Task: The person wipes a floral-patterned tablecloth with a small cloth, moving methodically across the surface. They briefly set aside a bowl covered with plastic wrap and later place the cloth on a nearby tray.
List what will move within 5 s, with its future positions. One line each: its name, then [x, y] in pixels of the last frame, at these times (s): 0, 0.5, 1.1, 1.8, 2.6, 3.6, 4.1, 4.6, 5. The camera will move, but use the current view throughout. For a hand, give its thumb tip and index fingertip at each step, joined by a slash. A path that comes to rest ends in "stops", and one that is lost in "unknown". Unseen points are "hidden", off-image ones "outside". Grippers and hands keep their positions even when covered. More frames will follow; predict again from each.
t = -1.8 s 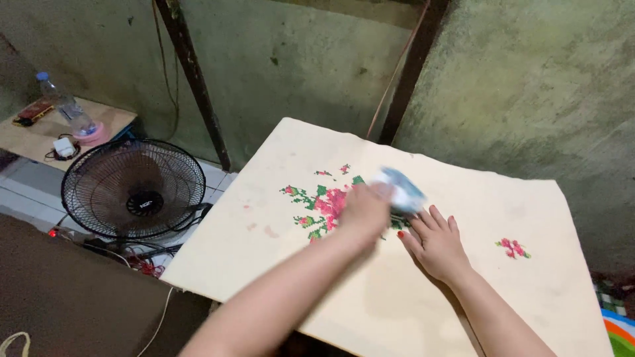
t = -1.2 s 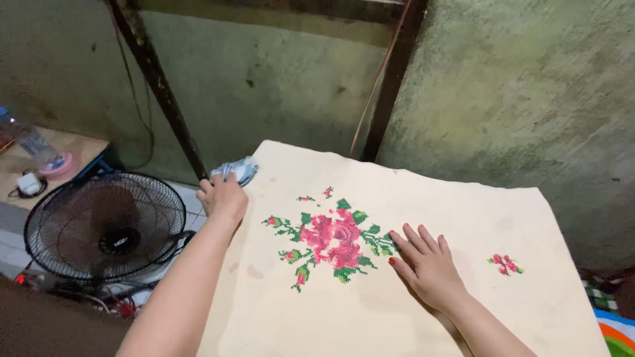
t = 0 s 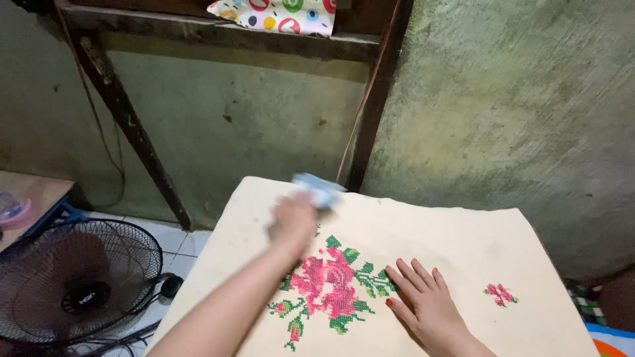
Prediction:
blue and white striped cloth: [315, 193] [386, 280] [412, 275] [419, 212] [531, 225] [465, 237] [501, 271] [394, 281] [546, 301]
left hand: [302, 201]/[305, 207] [356, 264]/[362, 246] [362, 274]/[361, 247] [344, 251]/[339, 229] [340, 249]/[334, 226] [354, 265]/[351, 237] [356, 271]/[353, 243] [357, 282]/[361, 257] [357, 283]/[362, 257]
right hand: [391, 297]/[390, 264] [391, 303]/[379, 280] [406, 296]/[392, 269] [423, 218]/[409, 214] [531, 234]/[524, 219] [478, 235]/[465, 238] [498, 293]/[495, 263] [409, 287]/[397, 278] [536, 323]/[542, 295]

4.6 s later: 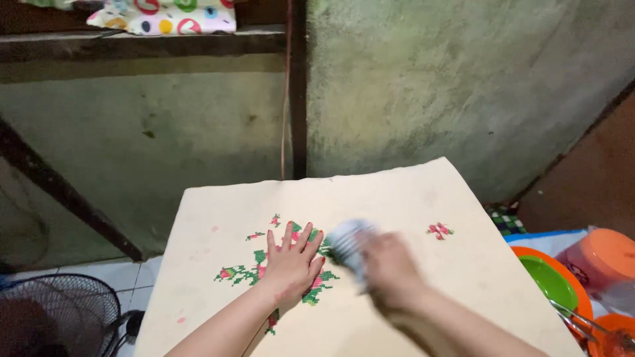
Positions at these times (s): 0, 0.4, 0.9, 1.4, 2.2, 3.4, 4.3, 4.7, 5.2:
blue and white striped cloth: [354, 246] [476, 225] [355, 267] [500, 240] [477, 273] [537, 294] [471, 274] [440, 278] [386, 246]
left hand: [322, 256]/[322, 233] [322, 257]/[322, 234] [327, 263]/[327, 238] [331, 265]/[330, 239] [337, 272]/[336, 244] [340, 300]/[337, 266] [341, 299]/[336, 267] [345, 301]/[339, 268] [328, 279]/[325, 250]
right hand: [367, 247]/[356, 242] [472, 246]/[473, 222] [354, 269]/[357, 276] [495, 256]/[499, 235] [469, 289]/[471, 266] [524, 308]/[526, 286] [470, 301]/[472, 271] [444, 292]/[436, 274] [390, 278]/[383, 251]

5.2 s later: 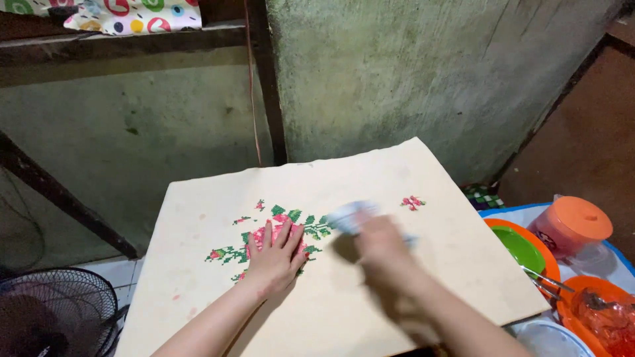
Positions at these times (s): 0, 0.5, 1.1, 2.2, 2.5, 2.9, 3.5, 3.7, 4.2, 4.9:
blue and white striped cloth: [359, 220] [438, 204] [336, 217] [401, 166] [395, 150] [349, 166] [325, 167] [298, 205] [305, 203] [216, 206]
left hand: [304, 251]/[302, 227] [306, 252]/[302, 228] [302, 227]/[298, 207] [299, 209]/[293, 192] [299, 210]/[293, 193] [300, 209]/[294, 192] [295, 202]/[285, 186] [279, 194]/[274, 180] [316, 204]/[302, 199] [236, 206]/[227, 194]
right hand: [363, 249]/[356, 225] [435, 221]/[431, 198] [336, 235]/[331, 215] [400, 180]/[397, 163] [396, 156]/[397, 157] [357, 162]/[356, 161] [329, 168]/[323, 162] [301, 199]/[303, 190] [334, 197]/[340, 179] [336, 196]/[341, 182]

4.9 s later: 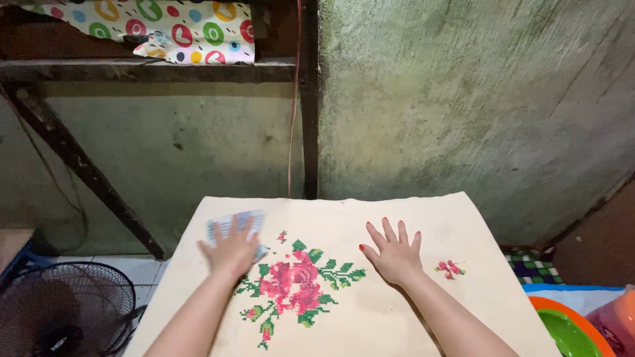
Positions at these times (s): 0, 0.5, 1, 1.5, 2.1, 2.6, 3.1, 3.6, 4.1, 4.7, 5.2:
blue and white striped cloth: [238, 231] [264, 206] [295, 216] [246, 211] [266, 266] [267, 250] [273, 293] [186, 292] [306, 298] [156, 309] [325, 332]
left hand: [258, 234]/[251, 219] [268, 204]/[264, 192] [302, 222]/[301, 208] [250, 221]/[247, 212] [274, 290]/[274, 252] [262, 263]/[268, 260] [275, 342]/[279, 279] [192, 304]/[187, 289] [317, 317]/[315, 289] [168, 321]/[167, 301] [343, 356]/[335, 318]
right hand: [362, 243]/[369, 226] [363, 244]/[369, 227] [364, 243]/[372, 227] [364, 245]/[370, 228] [363, 247]/[368, 226] [363, 246]/[368, 226] [364, 247]/[368, 227] [368, 243]/[374, 231] [348, 303]/[349, 277] stops

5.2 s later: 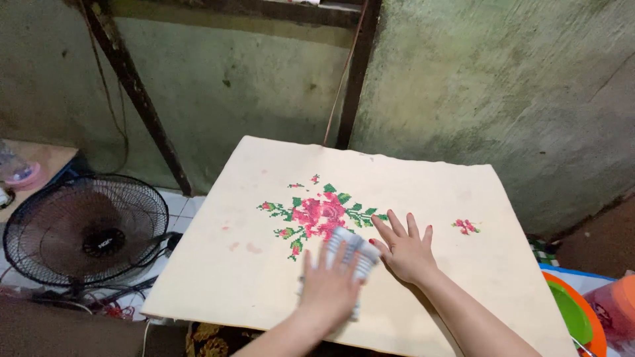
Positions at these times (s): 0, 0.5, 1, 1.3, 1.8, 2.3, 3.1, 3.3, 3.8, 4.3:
blue and white striped cloth: [345, 258] [174, 237] [345, 273] [190, 254] [353, 232] [350, 263] [359, 289] [355, 289] [396, 294] [500, 298]
left hand: [360, 278]/[355, 250] [183, 248]/[184, 242] [348, 298]/[354, 268] [196, 270]/[197, 243] [350, 253]/[360, 234] [337, 236]/[343, 223] [334, 232]/[338, 212] stops
right hand: [372, 240]/[373, 217] [371, 240]/[372, 217] [372, 241]/[373, 217] [371, 241]/[372, 218] [381, 231]/[378, 209] [365, 268]/[364, 261] [371, 319]/[374, 312] [366, 305]/[354, 288] [388, 317]/[382, 273] [512, 285]/[516, 280]

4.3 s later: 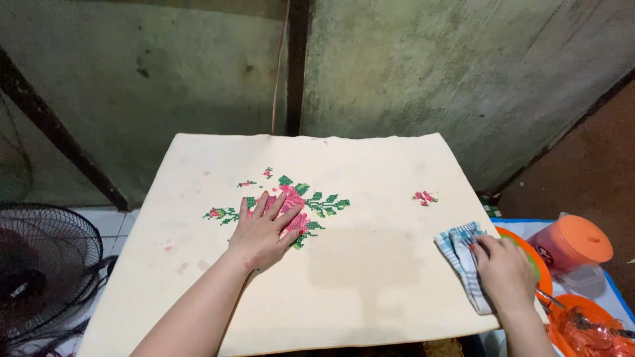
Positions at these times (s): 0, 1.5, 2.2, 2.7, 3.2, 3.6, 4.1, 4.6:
blue and white striped cloth: [466, 260] [470, 207] [335, 197] [458, 176] [315, 177] [445, 161] [305, 164] [447, 157]
left hand: [301, 228]/[301, 204] [292, 225]/[295, 207] [283, 215]/[281, 198] [283, 217]/[280, 199] [295, 178]/[288, 160] stops
right hand: [476, 246]/[478, 240] [470, 209]/[474, 202] [326, 211]/[320, 193] [439, 179]/[445, 174] [308, 197]/[304, 184] [427, 177]/[432, 169] [306, 181]/[301, 161] [429, 165]/[436, 152]

